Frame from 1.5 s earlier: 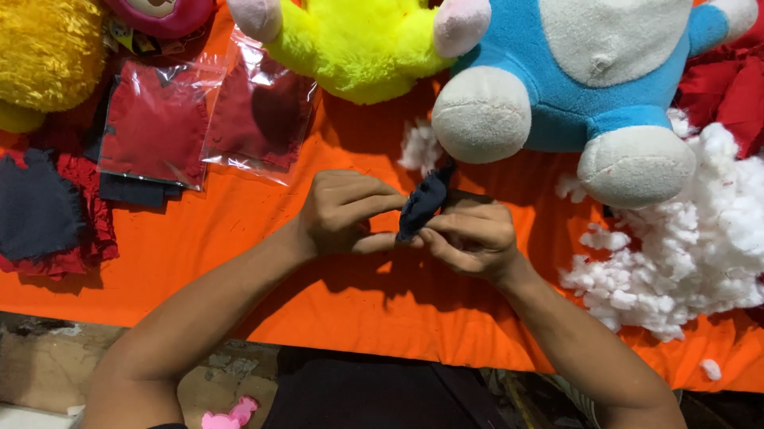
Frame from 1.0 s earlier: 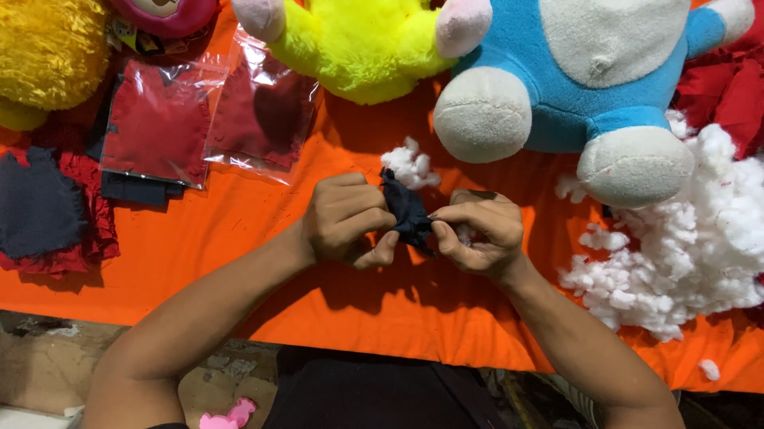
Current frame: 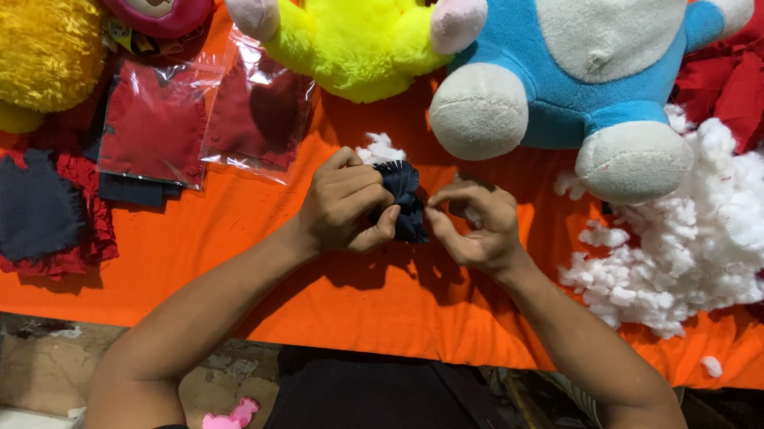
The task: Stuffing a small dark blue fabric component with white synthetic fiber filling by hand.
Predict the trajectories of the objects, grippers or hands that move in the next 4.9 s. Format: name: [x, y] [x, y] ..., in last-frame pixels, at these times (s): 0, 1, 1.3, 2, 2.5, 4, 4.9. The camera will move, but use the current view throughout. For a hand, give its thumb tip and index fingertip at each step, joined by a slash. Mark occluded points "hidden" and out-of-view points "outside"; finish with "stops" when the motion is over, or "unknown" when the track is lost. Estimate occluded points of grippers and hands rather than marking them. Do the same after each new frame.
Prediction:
small dark blue fabric pouch: [403, 200] [405, 198] [406, 195] [405, 199] [407, 200] [402, 205] [404, 220]
left hand: [398, 202]/[384, 209] [400, 206]/[418, 197] [400, 204]/[416, 194] [401, 208]/[418, 201] [405, 211]/[417, 203] [395, 220]/[404, 213] [389, 212]/[421, 190]
right hand: [426, 210]/[428, 204] [449, 209]/[433, 201] [434, 201]/[432, 189] [423, 205]/[415, 200] [430, 211]/[421, 192] [417, 219]/[410, 227] [426, 215]/[434, 222]

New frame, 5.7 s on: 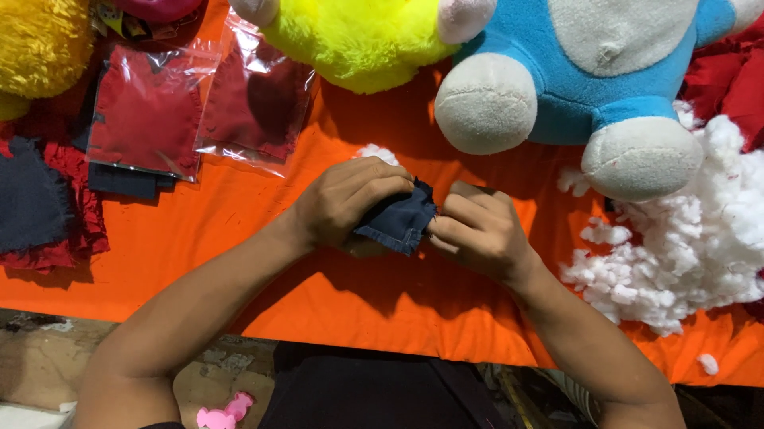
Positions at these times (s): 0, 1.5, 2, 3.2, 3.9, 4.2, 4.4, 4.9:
small dark blue fabric pouch: [399, 218] [387, 198] [400, 227] [392, 191] [385, 197] [387, 203] [388, 202] [408, 194]
left hand: [405, 234]/[415, 186] [397, 219]/[398, 177] [391, 252]/[410, 204] [403, 199]/[406, 176] [391, 203]/[396, 184] [392, 213]/[396, 187] [397, 214]/[400, 186] [410, 237]/[416, 174]
right hand: [438, 208]/[440, 233] [468, 182]/[439, 185] [462, 196]/[450, 207] [436, 211]/[422, 210] [451, 207]/[427, 187] [425, 211]/[426, 213] [432, 210]/[423, 215] [440, 238]/[420, 198]

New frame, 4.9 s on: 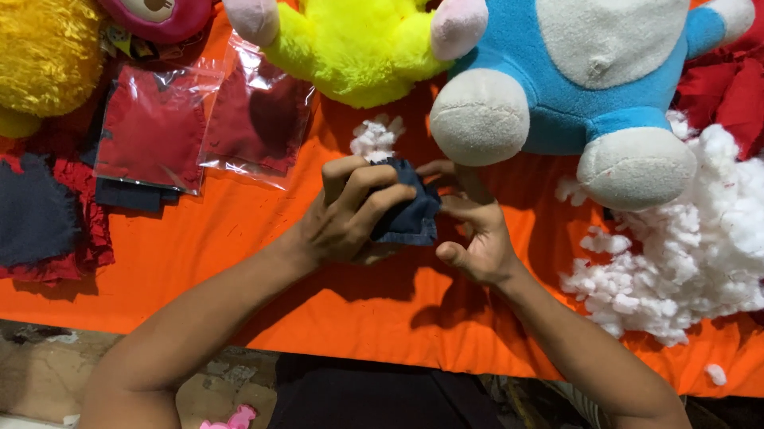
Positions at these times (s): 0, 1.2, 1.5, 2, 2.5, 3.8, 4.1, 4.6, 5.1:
small dark blue fabric pouch: [405, 206] [405, 219] [411, 223] [404, 219] [403, 218] [405, 213] [401, 208] stops
left hand: [407, 248]/[413, 186] [393, 219]/[397, 202] [399, 224]/[405, 206] [395, 216]/[395, 197] [393, 211]/[393, 194] [396, 213]/[399, 194] [393, 211]/[391, 189] [393, 214]/[388, 177] [404, 225]/[404, 185]
right hand: [436, 249]/[417, 210] [400, 236]/[408, 234] [404, 242]/[410, 235] [395, 243]/[414, 245] [402, 244]/[413, 244] [405, 238]/[417, 233] [408, 235]/[415, 225] [411, 236]/[424, 210] [405, 239]/[414, 229]

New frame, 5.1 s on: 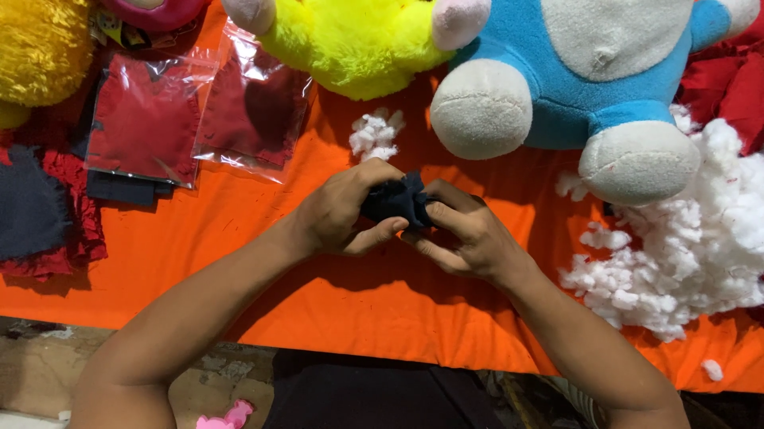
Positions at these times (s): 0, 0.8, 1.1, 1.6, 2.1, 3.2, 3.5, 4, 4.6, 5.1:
small dark blue fabric pouch: [396, 201] [401, 197] [408, 211] [407, 225] [406, 212] [406, 202] [408, 203] [406, 209] [392, 248] [395, 236]
small clump of white fiber filling: [376, 133] [382, 143] [410, 174] [420, 188] [435, 180] [401, 148] [401, 148] [401, 148] [401, 148] [400, 157]
left hand: [404, 220]/[404, 179] [408, 209]/[394, 180] [414, 228]/[411, 198] [414, 236]/[413, 210] [413, 222]/[402, 200] [407, 204]/[420, 179] [402, 205]/[419, 182] [412, 219]/[419, 194] [376, 258]/[399, 239] [388, 239]/[403, 228]
right hand: [405, 234]/[414, 225] [443, 217]/[435, 203] [453, 175]/[453, 158] [423, 194]/[429, 173] [458, 176]/[468, 168] [440, 211]/[438, 203] [429, 224]/[442, 203] [409, 223]/[420, 214] [441, 219]/[424, 204] [402, 208]/[410, 181]

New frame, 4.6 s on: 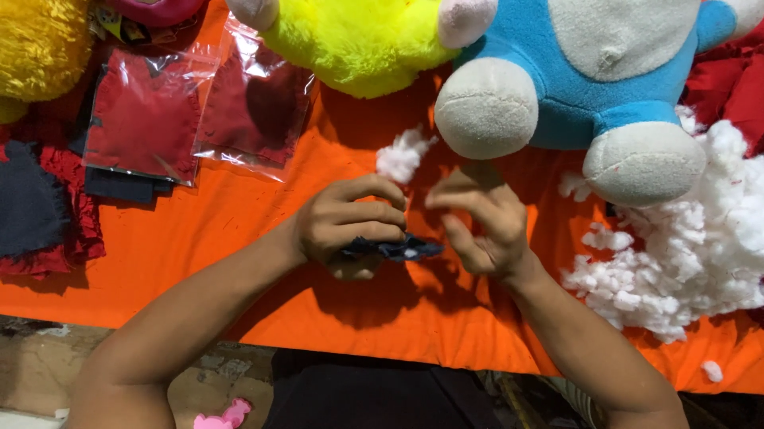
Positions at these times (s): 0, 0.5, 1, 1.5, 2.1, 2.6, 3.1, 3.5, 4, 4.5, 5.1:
small dark blue fabric pouch: [395, 248] [398, 236] [405, 227] [405, 234] [405, 231] [403, 219] [404, 224] [396, 228] [401, 216] [405, 212] [400, 218]
small clump of white fiber filling: [403, 155] [405, 156] [429, 186] [433, 194] [424, 165] [427, 171] [419, 186] [413, 184] [407, 169] [419, 165] [432, 161]
left hand: [379, 259]/[402, 239] [391, 239]/[407, 228] [403, 228]/[420, 215] [404, 233]/[422, 222] [408, 233]/[421, 217] [409, 221]/[417, 204] [406, 223]/[416, 209] [407, 227]/[418, 217] [408, 226]/[435, 190] [405, 216]/[424, 180] [409, 220]/[430, 192]
right hand: [444, 219]/[427, 203] [404, 208]/[413, 181] [436, 200]/[436, 179] [439, 190]/[453, 189] [440, 191]/[447, 179] [448, 197]/[445, 187] [470, 184]/[456, 173] [454, 199]/[440, 194] [449, 208]/[464, 198] [490, 228]/[502, 228] [436, 215]/[449, 206]

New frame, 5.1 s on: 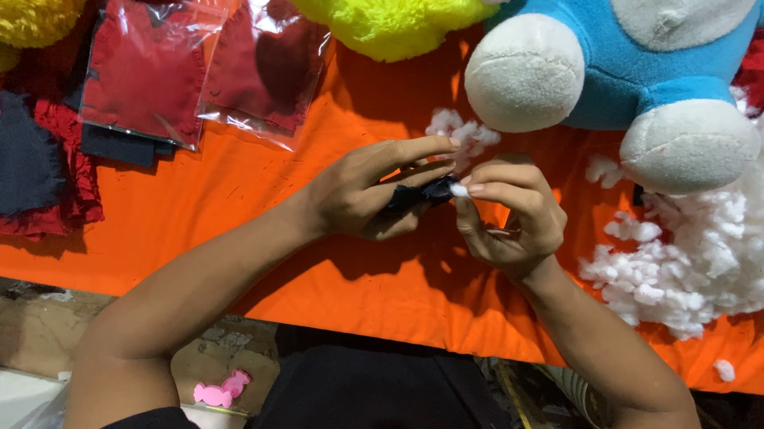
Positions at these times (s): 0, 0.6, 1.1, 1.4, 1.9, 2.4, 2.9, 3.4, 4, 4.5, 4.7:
left hand: [429, 197]/[455, 167] [423, 209]/[459, 164] [424, 208]/[458, 163] [424, 207]/[458, 160] [425, 206]/[457, 163] [426, 205]/[458, 164] [426, 205]/[454, 168] [433, 210]/[450, 176] [418, 206]/[413, 198] [431, 201]/[458, 163] [433, 197]/[456, 149]
right hand: [457, 194]/[473, 184] [453, 206]/[437, 195] [421, 205]/[433, 189] [426, 208]/[440, 196] [421, 212]/[435, 213] [417, 221]/[433, 213] [411, 216]/[428, 209] [427, 205]/[443, 211] [505, 153]/[497, 136] [458, 164]/[457, 148] [462, 175]/[481, 148]

